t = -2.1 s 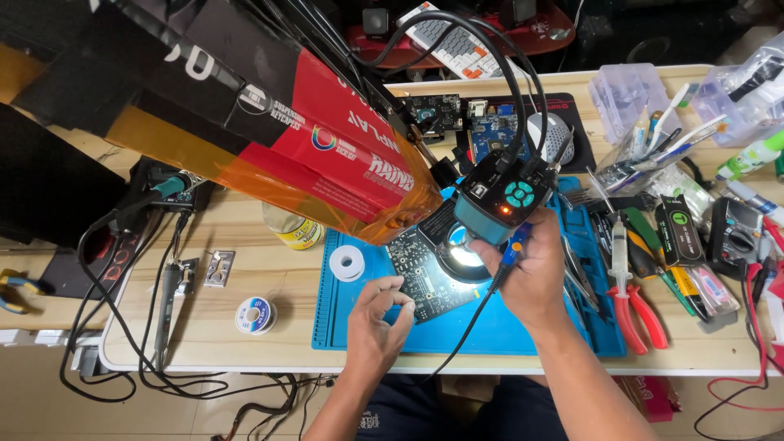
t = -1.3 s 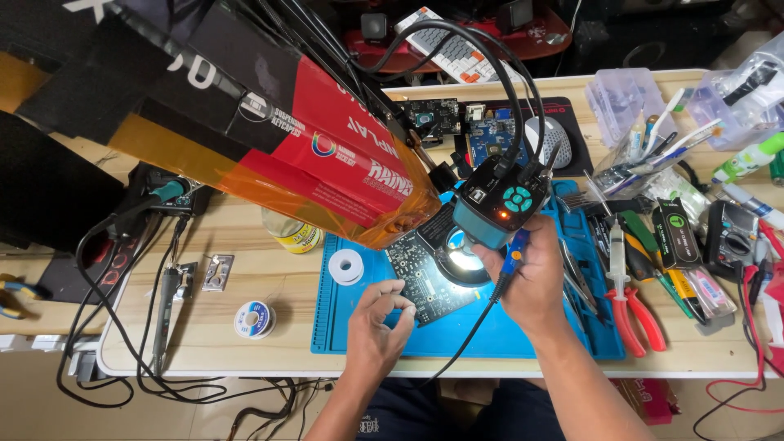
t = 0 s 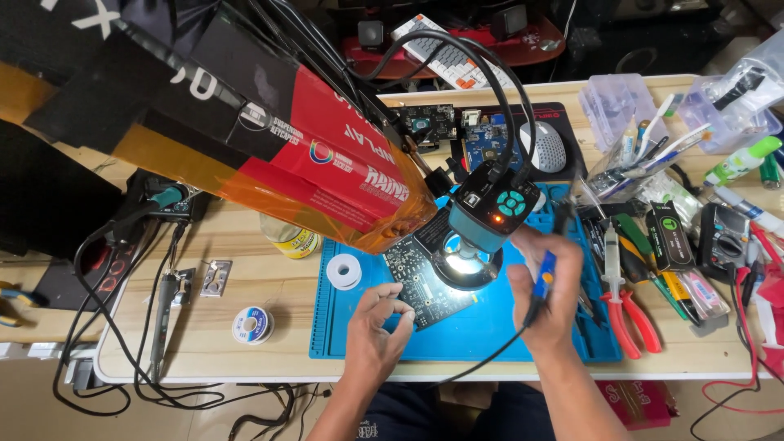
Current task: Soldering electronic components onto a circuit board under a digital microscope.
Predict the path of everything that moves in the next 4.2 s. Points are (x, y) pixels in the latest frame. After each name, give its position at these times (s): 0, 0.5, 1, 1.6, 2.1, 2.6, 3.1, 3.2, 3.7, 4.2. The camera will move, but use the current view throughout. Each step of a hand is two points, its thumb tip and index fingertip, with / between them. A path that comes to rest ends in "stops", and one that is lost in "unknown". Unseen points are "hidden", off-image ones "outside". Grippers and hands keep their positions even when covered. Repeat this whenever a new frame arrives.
blue soldering iron: (550, 257) (515, 300) (505, 290) (509, 296) (504, 291) (504, 285) stops
left hand: (410, 315)/(412, 320) (413, 287)/(411, 295) (417, 278)/(416, 284) stops
right hand: (514, 273)/(531, 245) (478, 316)/(497, 295) (469, 313)/(490, 296) (473, 316)/(486, 297) (470, 311)/(491, 295) (470, 306)/(497, 292) (471, 302)/(495, 288) stops

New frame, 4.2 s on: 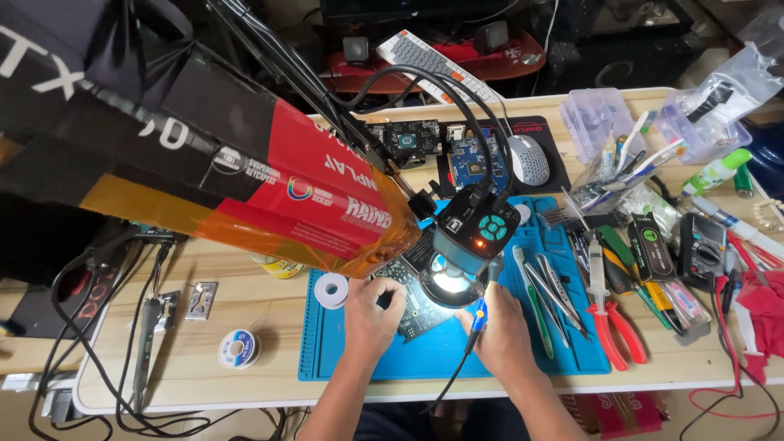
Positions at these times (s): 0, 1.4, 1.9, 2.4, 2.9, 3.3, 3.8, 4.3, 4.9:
blue soldering iron: (486, 298) (548, 283) (515, 254) (515, 254) (514, 252) (512, 254) (568, 324) (517, 350) (515, 350)
black circuit board: (419, 294) (412, 293) (413, 288) (415, 289) (413, 288) (412, 289) (413, 276) stops
left hand: (400, 292)/(400, 300) (396, 291)/(396, 295) (398, 291)/(398, 295) (398, 291)/(398, 296) (401, 291)/(400, 295) (402, 290)/(400, 295) (407, 305)/(407, 308) (460, 349)/(460, 354) (461, 361)/(458, 361)
right hand: (457, 313)/(478, 299) (483, 288)/(533, 275) (459, 270)/(495, 242) (453, 269)/(493, 235) (451, 269)/(489, 233) (449, 266)/(491, 236) (518, 316)/(552, 322) (463, 349)/(492, 353) (465, 354)/(491, 360)

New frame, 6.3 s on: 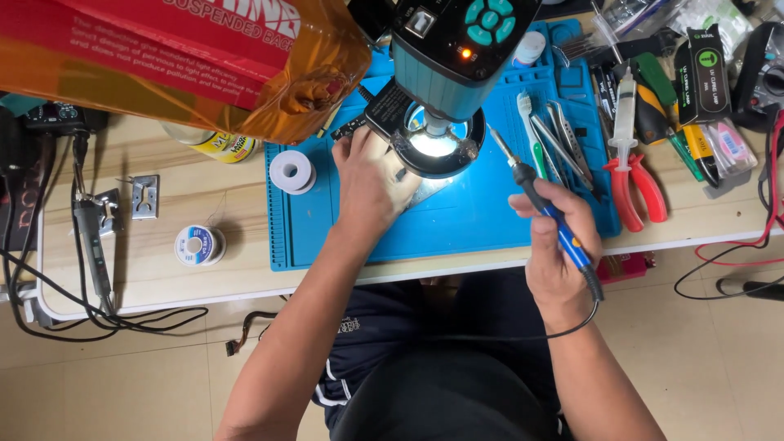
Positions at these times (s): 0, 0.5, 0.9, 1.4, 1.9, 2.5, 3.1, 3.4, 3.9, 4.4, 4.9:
blue soldering iron: (546, 211) (525, 200) (525, 196) (525, 201) (531, 194) (506, 200) (504, 197) (517, 187) (530, 195) (525, 196) (524, 184)
left hand: (414, 160)/(410, 161) (417, 152)/(406, 151) (425, 156)/(404, 127) (430, 159)/(410, 123) (430, 172)/(415, 126) (457, 202)/(451, 204) (452, 203)/(444, 207) (421, 185)/(413, 193) (429, 154)/(409, 135) (428, 165)/(411, 130) (440, 181)/(424, 162)
right hand: (545, 218)/(535, 183) (514, 194)/(509, 173) (510, 189)/(503, 174) (508, 194)/(503, 175) (517, 194)/(510, 160) (470, 196)/(478, 171) (473, 197)/(476, 176) (500, 183)/(495, 156) (520, 187)/(506, 171) (508, 193)/(499, 167) (499, 184)/(496, 157)

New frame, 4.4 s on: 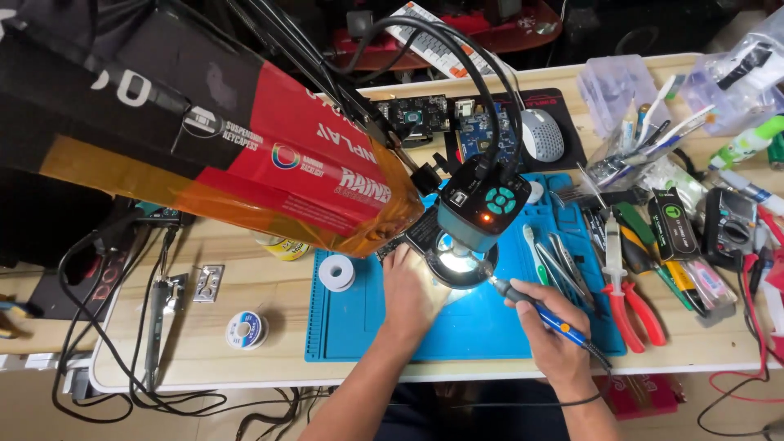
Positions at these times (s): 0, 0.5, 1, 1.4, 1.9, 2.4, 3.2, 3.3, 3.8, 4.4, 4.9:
blue soldering iron: (535, 307) (533, 297) (516, 302) (511, 305) (506, 304) (509, 301) (506, 304) (506, 304) (512, 305) (509, 308) (507, 309)
left hand: (451, 274)/(438, 245) (461, 288)/(449, 271) (473, 291)/(462, 292) (471, 290)/(461, 292) (471, 292)/(465, 293) (464, 291)/(458, 291) (470, 291)/(458, 293) (471, 289)/(458, 292) (452, 314)/(445, 316) (436, 312)/(438, 307) (468, 303)/(466, 301)
right hand: (520, 304)/(512, 281) (513, 295)/(509, 273) (482, 295)/(494, 276) (481, 295)/(492, 285) (485, 293)/(494, 285) (486, 294)/(495, 282) (481, 298)/(495, 285) stops

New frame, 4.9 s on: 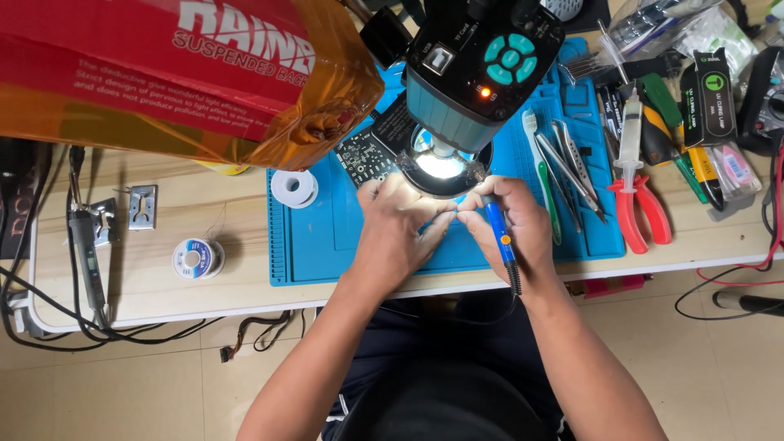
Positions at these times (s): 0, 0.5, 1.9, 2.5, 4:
blue soldering iron: (495, 220) (493, 220) (521, 225) (520, 222) (509, 225)
left hand: (450, 216)/(447, 214) (448, 213)/(438, 216) (423, 174)/(409, 138) (426, 175)/(413, 143) (413, 176)/(417, 163)
right hand: (464, 212)/(477, 191) (460, 214)/(474, 192) (498, 216)/(496, 198) (496, 216)/(492, 199) (486, 219)/(481, 204)

